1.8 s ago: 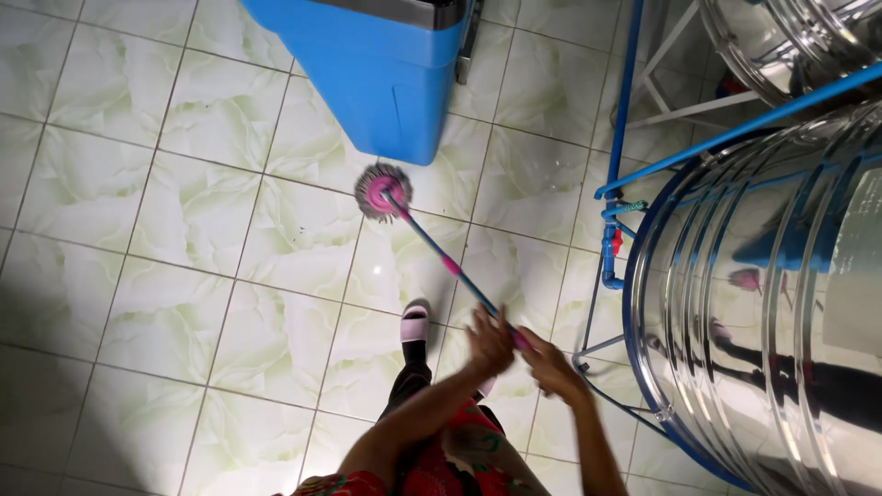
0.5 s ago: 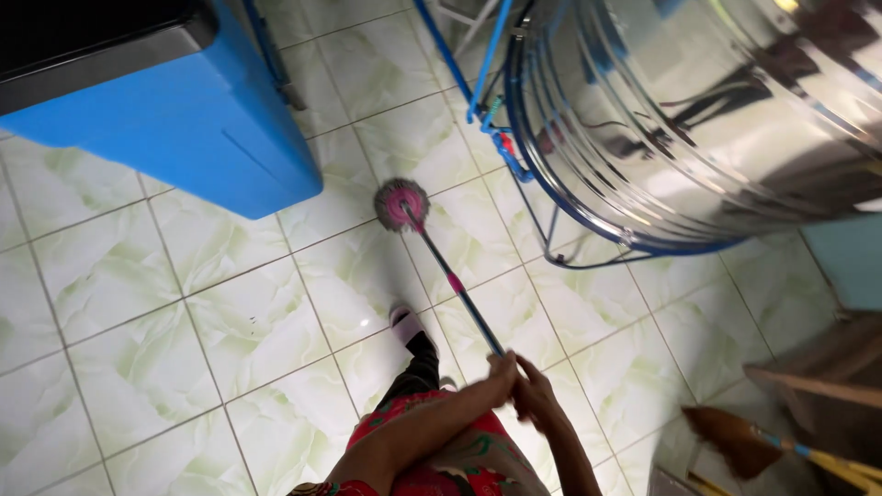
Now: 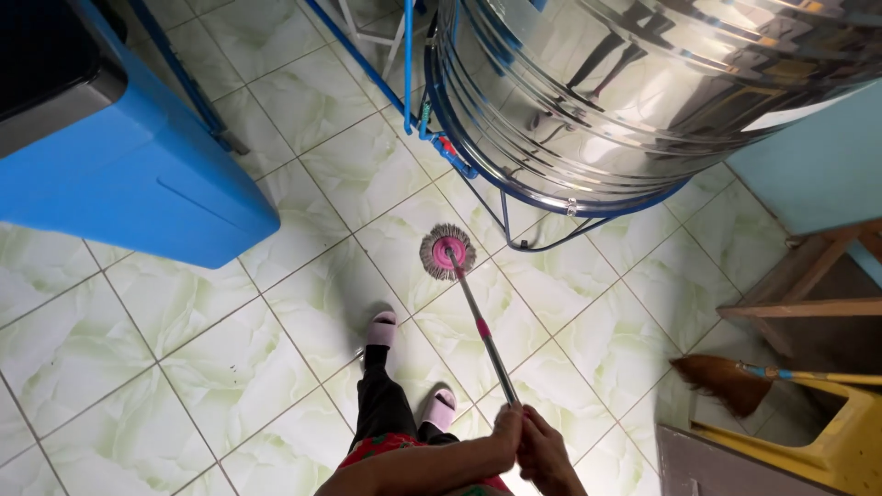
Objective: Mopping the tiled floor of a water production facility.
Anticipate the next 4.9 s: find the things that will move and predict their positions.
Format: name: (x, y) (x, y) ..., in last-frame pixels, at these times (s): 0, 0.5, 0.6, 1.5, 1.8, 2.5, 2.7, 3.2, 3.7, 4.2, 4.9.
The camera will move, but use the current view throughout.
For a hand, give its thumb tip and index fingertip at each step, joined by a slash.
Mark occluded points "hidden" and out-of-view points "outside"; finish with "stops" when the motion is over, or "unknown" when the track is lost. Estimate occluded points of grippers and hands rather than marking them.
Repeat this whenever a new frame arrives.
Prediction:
pink spin mop with gray strands: (482, 328) (412, 404) (409, 413) outside outside outside outside outside outside outside outside
left hand: (519, 403)/(527, 410) (414, 483)/(409, 472) outside/(406, 483) outside outside outside outside outside outside outside outside
right hand: (523, 415)/(515, 405) (418, 494)/(418, 487) outside outside outside outside outside outside outside outside outside

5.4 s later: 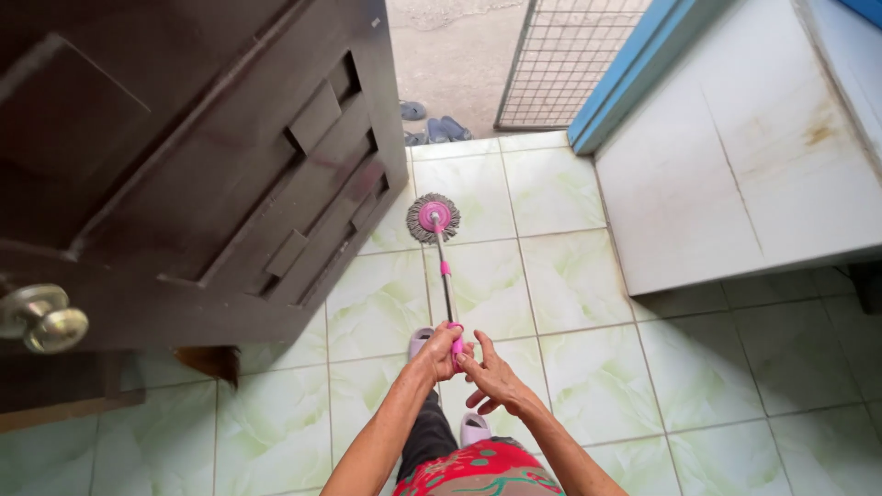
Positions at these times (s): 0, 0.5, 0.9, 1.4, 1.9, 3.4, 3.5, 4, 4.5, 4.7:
pink spin mop with gray strands: (445, 269) (436, 201) (464, 215) (518, 371) (530, 367) (609, 375) (611, 366) (600, 235) (596, 187) (622, 249)
left hand: (460, 327)/(459, 324) (452, 258)/(451, 257) (479, 269)/(478, 273) (555, 442)/(531, 410) (564, 432)/(539, 405) (633, 455)/(604, 424) (636, 444)/(610, 417) (611, 295)/(594, 282) (605, 242)/(585, 229) (635, 314)/(611, 293)
right hand: (461, 358)/(480, 332) (438, 264)/(445, 248) (486, 293)/(495, 268) (566, 487)/(566, 454) (576, 467)/(573, 447) outside/(653, 470) (660, 488)/(653, 453) (622, 314)/(621, 294) (619, 252)/(619, 240) (653, 332)/(651, 316)

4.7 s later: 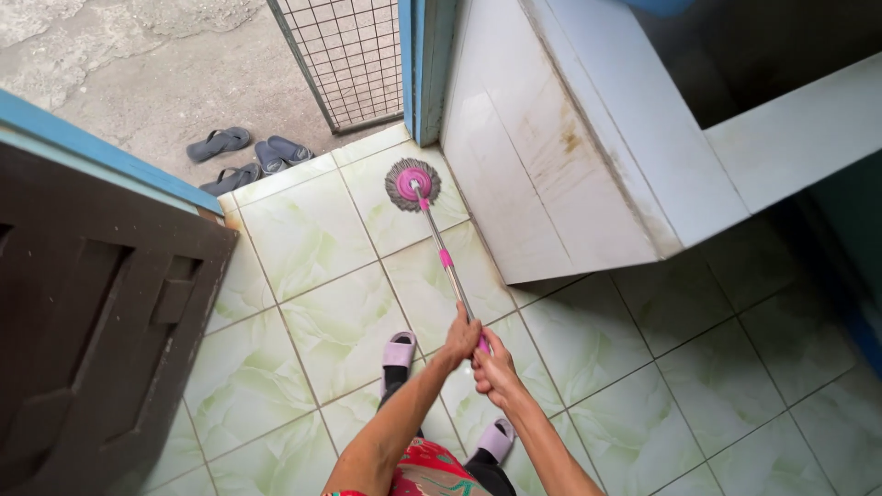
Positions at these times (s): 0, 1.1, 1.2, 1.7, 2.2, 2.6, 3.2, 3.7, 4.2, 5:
pink spin mop with gray strands: (445, 258) (492, 269) (482, 243) (469, 242) (538, 397) (552, 431) (445, 341) (544, 443) outside (418, 464)
left hand: (476, 318)/(456, 298) (533, 325)/(506, 307) (521, 292)/(497, 279) (513, 297)/(511, 287) (624, 468)/(615, 443) outside/(640, 474) (513, 400)/(507, 367) (637, 495)/(628, 467) outside (510, 486)/(487, 461)
right hand: (475, 349)/(479, 326) (550, 344)/(540, 333) (536, 309)/(526, 299) (519, 298)/(506, 295) (641, 471)/(621, 456) outside/(644, 471) (509, 379)/(502, 373) outside/(640, 493) outside outside/(486, 477)

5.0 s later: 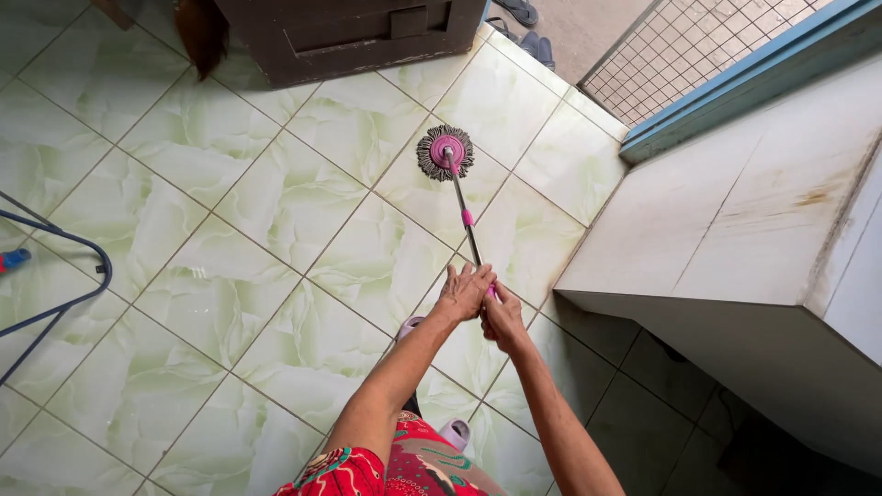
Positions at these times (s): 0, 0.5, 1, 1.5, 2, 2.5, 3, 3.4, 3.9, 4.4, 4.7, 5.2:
pink spin mop with gray strands: (467, 218) (448, 336) (410, 273) (364, 206) (459, 325) (445, 381) (351, 316) (289, 251) (196, 185) (199, 188) (250, 280) (262, 297)
left hand: (483, 307)/(491, 278) (518, 408)/(513, 381) (484, 340)/(475, 307) (421, 264)/(419, 241) (542, 360)/(536, 338) (530, 397)/(525, 385) (429, 334)/(412, 303) (370, 278)/(351, 246) (287, 241)/(262, 200) (306, 254)/(286, 223) (302, 377)/(312, 342) (285, 390)/(300, 350)
right hand: (487, 291)/(487, 277) (524, 414)/(520, 385) (476, 330)/(472, 320) (421, 258)/(416, 254) (560, 378)/(547, 362) (545, 423)/(534, 412) (423, 333)/(428, 338) (355, 273)/(353, 277) (251, 210)/(255, 212) (265, 231)/(271, 223) (300, 357)/(316, 349) (291, 375)/(306, 362)

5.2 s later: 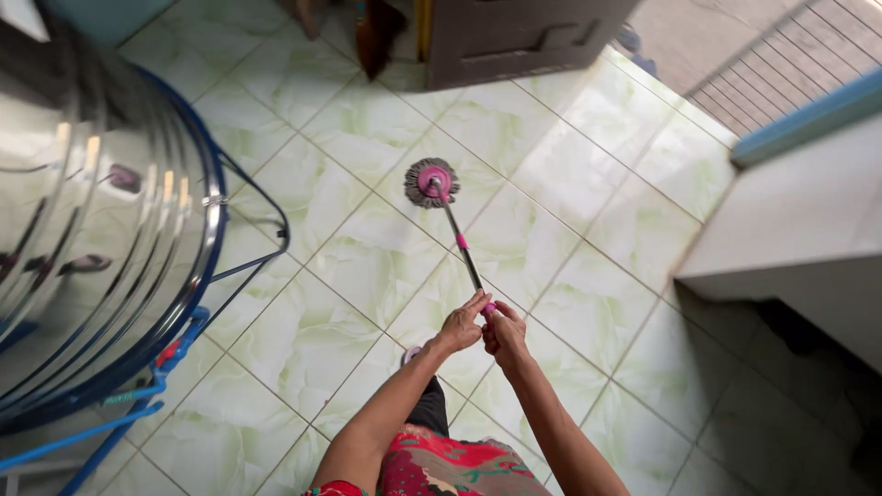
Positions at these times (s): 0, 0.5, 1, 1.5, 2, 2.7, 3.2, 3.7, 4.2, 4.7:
pink spin mop with gray strands: (462, 242) (569, 354) (599, 320) (619, 300) (664, 437) (754, 324) (760, 327) (740, 392) (741, 310) (695, 269)
left hand: (478, 327)/(490, 293) (577, 476)/(600, 453) (566, 400)/(595, 392) (588, 375)/(615, 373) outside (703, 385)/(737, 384) (728, 389)/(724, 364) (709, 450)/(706, 460) (679, 335)/(680, 345) (649, 274)/(651, 267)
right hand: (491, 310)/(496, 304) (589, 464)/(586, 450) (585, 397)/(587, 395) (610, 379)/(612, 371) outside (717, 380)/(722, 377) (730, 395)/(729, 389) (717, 456)/(716, 452) (705, 336)/(689, 339) (632, 273)/(630, 276)

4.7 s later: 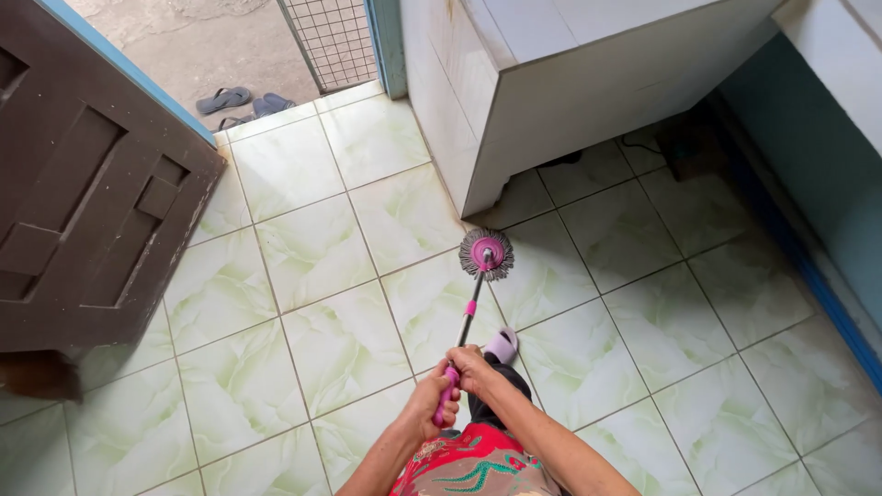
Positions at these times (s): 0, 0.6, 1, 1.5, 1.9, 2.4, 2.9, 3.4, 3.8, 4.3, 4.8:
pink spin mop with gray strands: (471, 309) (530, 241) (518, 250) (419, 306) (476, 263) (477, 271) (373, 287) (425, 248) (475, 260) (470, 251) (446, 173)
left hand: (449, 378)/(446, 357) (520, 281)/(523, 272) (492, 303)/(494, 290) (359, 369)/(370, 353) (441, 316)/(446, 302) (432, 320)/(441, 311) (307, 356)/(321, 343) (411, 317)/(415, 310) (497, 321)/(503, 320) (500, 296)/(506, 303) (471, 206)/(475, 211)
right hand: (447, 354)/(449, 354) (511, 287)/(512, 286) (498, 298)/(502, 295) (385, 357)/(384, 359) (454, 309)/(460, 306) (444, 318)/(461, 311) (342, 344)/(365, 333) (416, 295)/(420, 290) (525, 320)/(519, 318) (509, 306)/(501, 297) (473, 213)/(471, 211)

